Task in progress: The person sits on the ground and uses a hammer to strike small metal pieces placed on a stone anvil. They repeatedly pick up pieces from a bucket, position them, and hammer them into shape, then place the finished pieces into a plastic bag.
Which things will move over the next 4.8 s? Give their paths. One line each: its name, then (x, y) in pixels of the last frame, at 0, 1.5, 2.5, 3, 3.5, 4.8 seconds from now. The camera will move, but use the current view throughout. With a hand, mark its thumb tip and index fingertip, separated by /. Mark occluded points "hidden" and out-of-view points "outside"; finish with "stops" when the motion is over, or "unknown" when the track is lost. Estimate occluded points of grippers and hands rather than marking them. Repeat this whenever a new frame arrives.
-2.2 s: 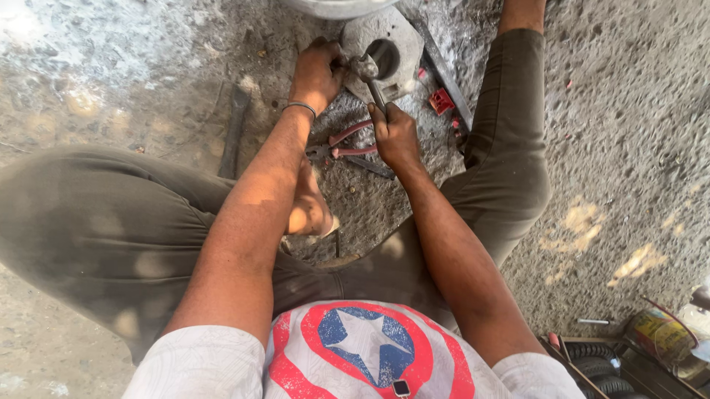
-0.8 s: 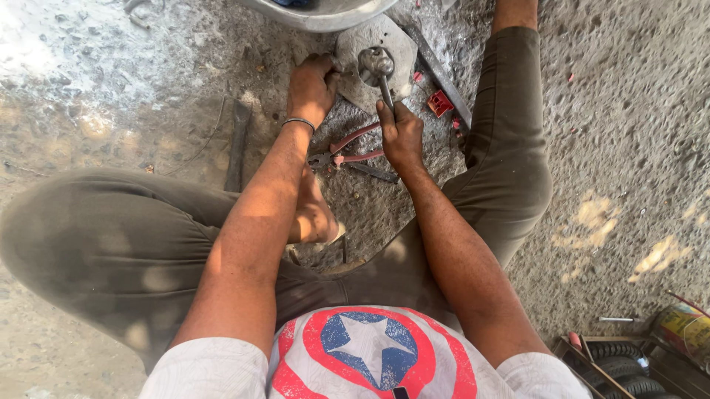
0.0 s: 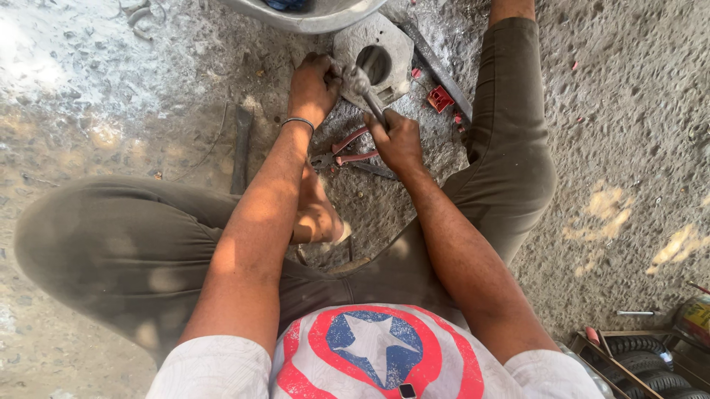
ball-peen hammer: (373, 104) (367, 138) stops
small metal valve stem: (338, 78) (388, 68) (383, 82) (383, 78) (380, 88) (385, 74)
left hand: (335, 78)/(331, 71) (320, 96)/(303, 75) (335, 120)/(323, 101) (331, 126)/(323, 106) (329, 127)/(322, 109) (330, 128)/(324, 118)
right hand: (365, 116)/(372, 129) (395, 75)/(401, 71) (387, 88)/(395, 84) (384, 89)/(392, 84) (385, 88)/(394, 82) (388, 83)/(393, 81)

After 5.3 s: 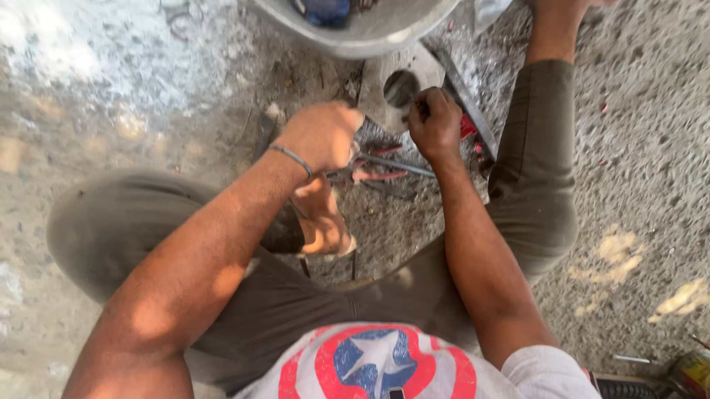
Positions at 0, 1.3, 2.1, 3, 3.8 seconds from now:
small metal valve stem: (408, 111) (412, 96) (424, 87) hidden hidden
left hand: (351, 147)/(348, 132) (347, 146)/(347, 134) (347, 148)/(341, 134) (346, 142)/(351, 131) (204, 25)/(194, 22)
right hand: (416, 104)/(420, 100) (410, 106)/(417, 106) (429, 89)/(425, 85) outside (389, 174)/(393, 157)

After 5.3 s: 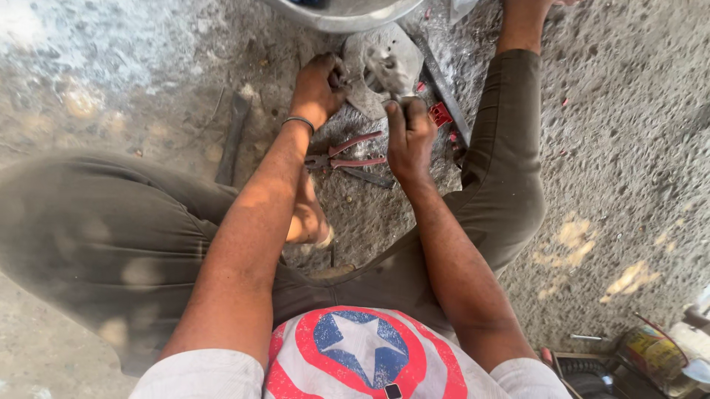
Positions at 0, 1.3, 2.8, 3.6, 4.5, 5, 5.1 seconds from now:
ball-peen hammer: (399, 96) (397, 96) (390, 94) (387, 94) (385, 100) (381, 103) (377, 105)
right hand: (391, 100)/(391, 115) (387, 96)/(384, 108) (381, 99)/(382, 113) (379, 98)/(378, 111) (377, 106)/(379, 118) (378, 108)/(377, 118) (376, 113)/(378, 122)

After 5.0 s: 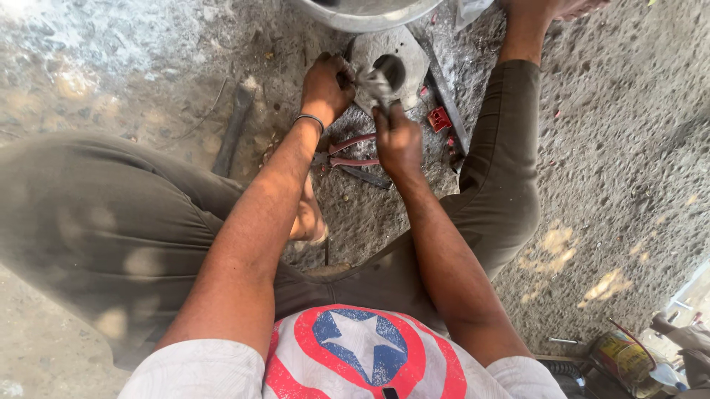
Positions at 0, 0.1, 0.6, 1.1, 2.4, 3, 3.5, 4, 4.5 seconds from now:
ball-peen hammer: (384, 104) (380, 106) (388, 99) (393, 102) (360, 151) (387, 98) (390, 90) (374, 121) (361, 140)
small metal valve stem: (356, 80) (356, 80) (357, 81) (357, 77) (347, 75) (348, 76) (350, 73) (345, 71) (377, 91)
left hand: (352, 83)/(350, 74) (352, 84)/(349, 75) (355, 81)/(349, 73) (352, 77)/(346, 70) (347, 77)/(342, 77) (346, 73)/(340, 68) (344, 75)/(340, 70) (343, 70)/(338, 68) (366, 85)/(365, 79)
right hand: (380, 109)/(377, 118) (377, 113)/(378, 122) (384, 105)/(382, 116) (385, 102)/(382, 112) (347, 159)/(353, 150) (386, 108)/(386, 129) (386, 95)/(384, 117) (364, 126)/(370, 135) (376, 107)/(385, 98)

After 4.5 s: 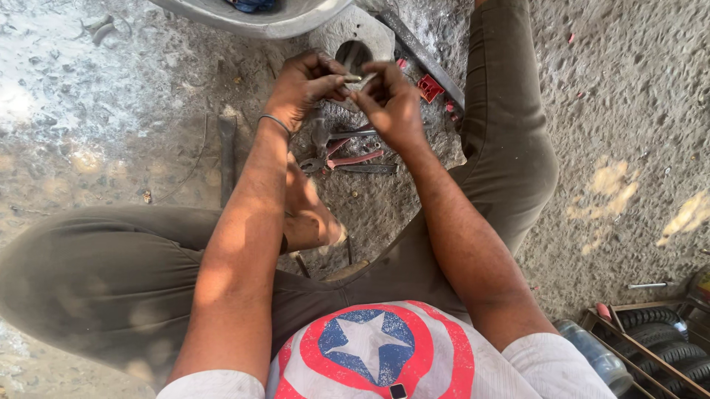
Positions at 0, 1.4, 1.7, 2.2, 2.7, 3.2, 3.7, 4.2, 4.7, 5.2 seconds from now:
small metal valve stem: (354, 80) (363, 70) (366, 83) (355, 70) (366, 78) (368, 64) (368, 77) (362, 66) (358, 64) (355, 62)
left hand: (341, 77)/(339, 72) (314, 38)/(312, 36) (320, 45)/(316, 45) (321, 47)/(316, 46) (322, 49)/(317, 45) (324, 49)/(319, 46) (330, 51)/(324, 47) (328, 50)/(323, 48) (363, 69)/(364, 61) (362, 71)/(362, 43)
right hand: (358, 96)/(364, 84) (364, 79)/(373, 78) (363, 80)/(371, 78) (359, 77)/(368, 78) (363, 78)/(372, 77) (365, 71)/(375, 73) (365, 77)/(373, 76) (364, 78)/(372, 75) (360, 66)/(369, 70) (371, 67)/(373, 61)

